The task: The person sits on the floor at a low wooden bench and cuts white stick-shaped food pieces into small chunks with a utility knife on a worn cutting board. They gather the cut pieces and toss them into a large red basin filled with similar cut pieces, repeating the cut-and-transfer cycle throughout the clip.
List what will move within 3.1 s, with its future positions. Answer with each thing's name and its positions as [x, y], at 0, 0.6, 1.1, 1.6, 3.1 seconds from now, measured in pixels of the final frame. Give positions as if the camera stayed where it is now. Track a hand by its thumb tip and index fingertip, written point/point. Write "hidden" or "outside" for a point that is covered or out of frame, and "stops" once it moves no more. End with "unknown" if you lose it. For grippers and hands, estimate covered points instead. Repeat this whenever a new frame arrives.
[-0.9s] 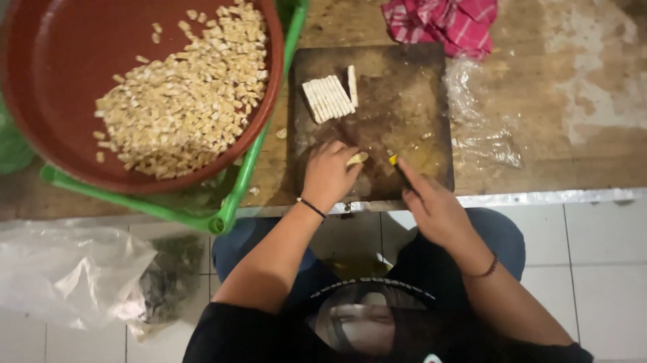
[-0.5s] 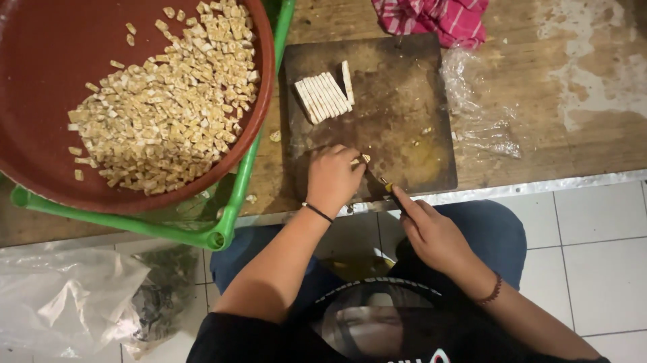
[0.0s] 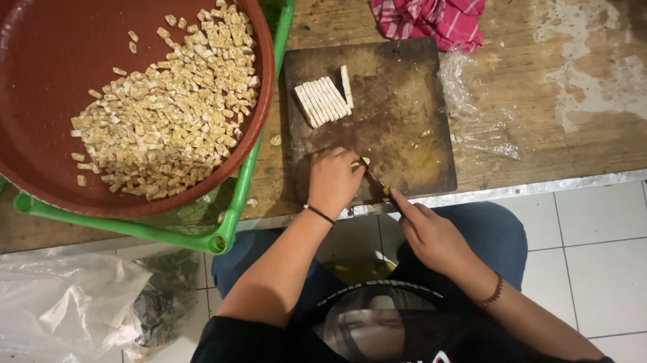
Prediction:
yellow and black utility knife: [385, 190] [387, 195] [386, 187] [373, 181] [369, 179]
right hand: [404, 223]/[395, 188] [406, 227]/[398, 192] [402, 222]/[396, 186] [391, 214]/[383, 179] [388, 212]/[378, 177]

